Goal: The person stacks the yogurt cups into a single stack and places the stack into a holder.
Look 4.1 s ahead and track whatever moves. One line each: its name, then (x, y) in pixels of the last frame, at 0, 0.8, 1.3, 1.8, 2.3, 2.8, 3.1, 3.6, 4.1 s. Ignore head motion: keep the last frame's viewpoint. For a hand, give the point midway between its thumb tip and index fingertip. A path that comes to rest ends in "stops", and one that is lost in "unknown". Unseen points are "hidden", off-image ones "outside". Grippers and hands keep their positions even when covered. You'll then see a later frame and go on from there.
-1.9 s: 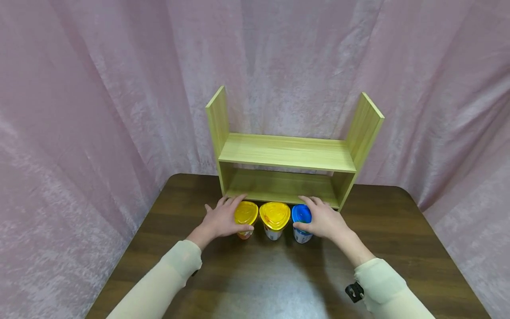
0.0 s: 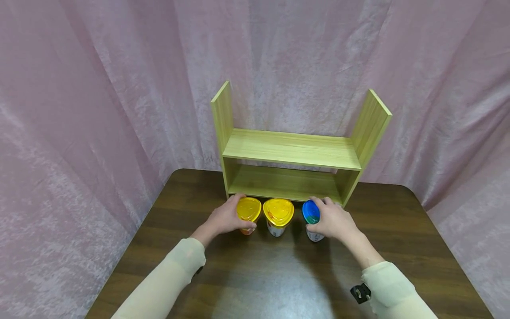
yogurt cup with blue lid: (314, 219) (318, 208) (312, 199) (304, 195) (294, 193) (283, 193) (277, 192) (267, 193) (259, 194)
right hand: (305, 210) (310, 197) (304, 190) (296, 185) (286, 184) (275, 183) (269, 182) (260, 183) (251, 185)

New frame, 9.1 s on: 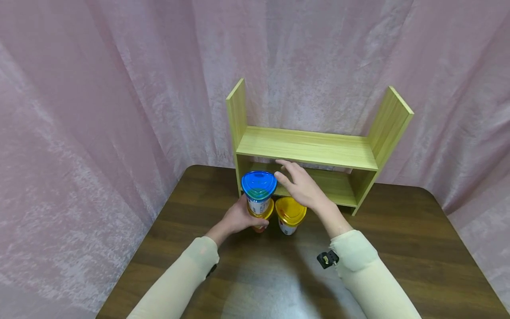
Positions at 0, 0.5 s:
right hand: (273, 168) (283, 188)

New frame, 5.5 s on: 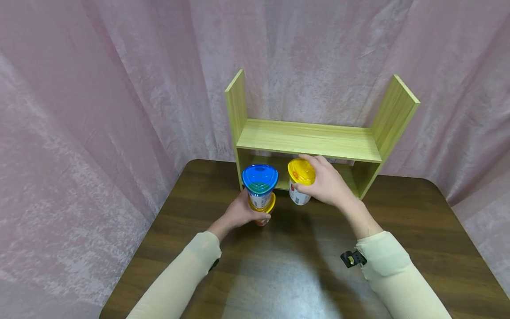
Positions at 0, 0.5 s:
white yogurt cup with yellow lid: (301, 180) (307, 169)
right hand: (294, 171) (299, 158)

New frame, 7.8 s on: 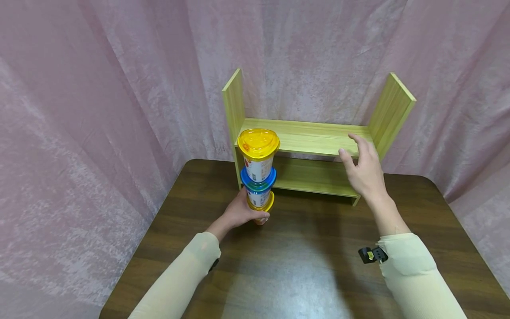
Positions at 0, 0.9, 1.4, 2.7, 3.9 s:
right hand: (341, 142) (362, 147) (375, 150) (380, 141) (380, 147)

